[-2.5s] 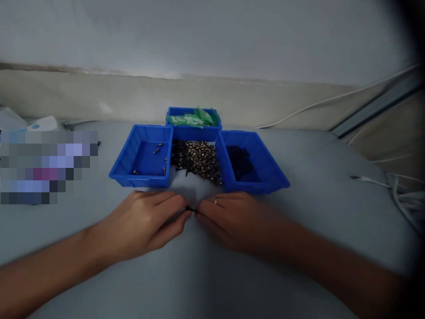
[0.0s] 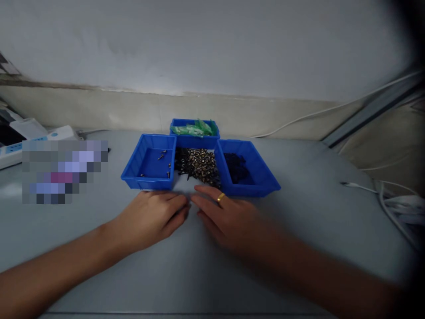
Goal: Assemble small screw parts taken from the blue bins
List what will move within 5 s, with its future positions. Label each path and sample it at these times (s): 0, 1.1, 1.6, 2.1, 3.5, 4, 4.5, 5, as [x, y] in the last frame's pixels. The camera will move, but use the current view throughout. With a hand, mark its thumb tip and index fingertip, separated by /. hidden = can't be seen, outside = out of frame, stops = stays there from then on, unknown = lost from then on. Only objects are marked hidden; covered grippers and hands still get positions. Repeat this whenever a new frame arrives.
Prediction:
left hand: [185, 210]/[179, 215] [186, 198]/[188, 179] [184, 202]/[182, 194] [180, 207]/[176, 209] [190, 217]/[182, 219] [189, 217]/[180, 217] [188, 213]/[181, 215] [191, 218]/[185, 218]
right hand: [209, 209]/[195, 195] [204, 205]/[197, 188] [203, 211]/[195, 195] [203, 217]/[192, 207] [202, 215]/[203, 217] [202, 214]/[203, 215] [200, 213]/[206, 217] [200, 219]/[207, 220]

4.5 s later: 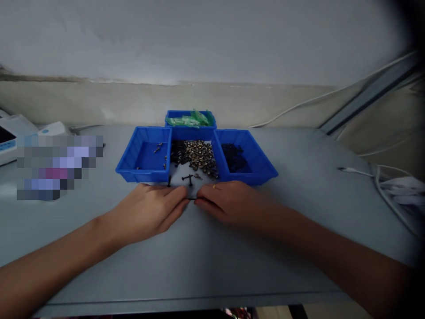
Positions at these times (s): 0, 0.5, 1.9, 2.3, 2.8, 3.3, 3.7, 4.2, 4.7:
left hand: [186, 203]/[179, 206] [189, 208]/[182, 208] [188, 210]/[181, 207] [187, 208]/[189, 201] [186, 204]/[184, 202] [187, 206]/[180, 209] [187, 205]/[181, 207] [186, 204]/[177, 205] [185, 204]/[185, 202]

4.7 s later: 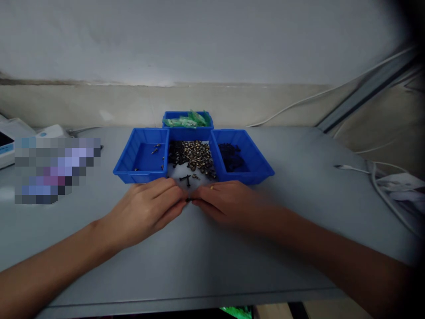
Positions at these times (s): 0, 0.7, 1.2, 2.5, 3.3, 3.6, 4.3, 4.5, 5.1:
left hand: [183, 205]/[183, 202] [187, 212]/[190, 206] [182, 211]/[185, 210] [184, 205]/[177, 205] [184, 209]/[175, 213] [184, 207]/[172, 212] [174, 197]/[181, 194] [170, 199]/[186, 192] [181, 204]/[184, 203]
right hand: [199, 203]/[197, 203] [200, 205]/[203, 209] [196, 212]/[201, 210] [199, 203]/[200, 202] stops

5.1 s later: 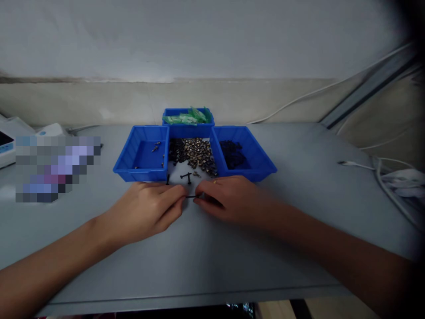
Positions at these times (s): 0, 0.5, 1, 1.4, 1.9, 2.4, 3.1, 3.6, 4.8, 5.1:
left hand: [182, 202]/[185, 201] [183, 201]/[180, 202] [181, 200]/[178, 201] [181, 199]/[178, 200] [181, 200]/[178, 198] [182, 197]/[180, 197] [183, 198]/[176, 202] [185, 203]/[180, 206] [186, 211]/[189, 207] [183, 207]/[181, 208]
right hand: [200, 202]/[202, 200] [199, 203]/[201, 201] [198, 202]/[199, 198] [200, 201]/[201, 199] [199, 199]/[201, 199] [199, 197]/[200, 192] [199, 197]/[200, 194] [197, 203]/[198, 199] [198, 206]/[203, 207] [198, 207]/[200, 203]

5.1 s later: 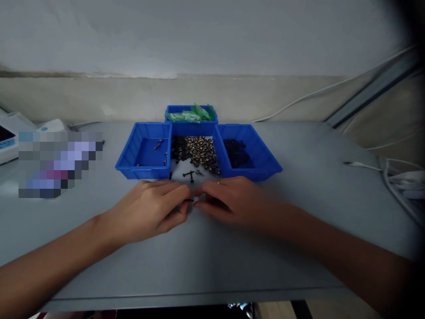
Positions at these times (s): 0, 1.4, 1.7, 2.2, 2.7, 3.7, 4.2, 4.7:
left hand: [186, 205]/[184, 207] [187, 202]/[182, 203] [187, 204]/[179, 203] [189, 207]/[189, 205] [186, 203]/[180, 204] [189, 206]/[186, 204] [187, 212]/[193, 206] [189, 209]/[191, 203]
right hand: [201, 205]/[202, 201] [208, 202]/[207, 207] [202, 198]/[205, 201] [202, 203]/[204, 202] [202, 202]/[204, 203] [203, 201]/[202, 202] [200, 204]/[203, 204] [249, 306]/[220, 236]

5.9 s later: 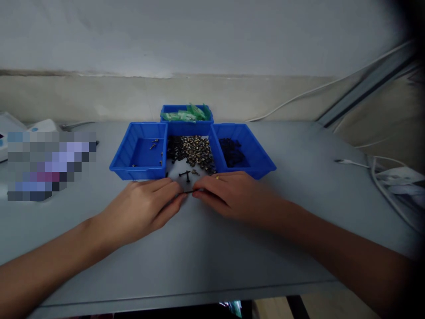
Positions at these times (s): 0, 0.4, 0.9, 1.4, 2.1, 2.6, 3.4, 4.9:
small black screw: [190, 192] [195, 203] [190, 198] [190, 201] [190, 200] [192, 199] [192, 201] [192, 195]
left hand: [181, 200]/[176, 202] [186, 215]/[187, 214] [182, 203]/[175, 205] [185, 203]/[179, 207] [185, 203]/[180, 206] [185, 207]/[185, 205] [184, 202]/[179, 206] [183, 203]/[184, 197]
right hand: [198, 195]/[197, 194] [197, 205]/[200, 206] [195, 205]/[198, 200] [195, 212]/[189, 206] [195, 207]/[194, 202] [196, 204]/[197, 204] [196, 211]/[192, 206] [196, 200]/[198, 201]

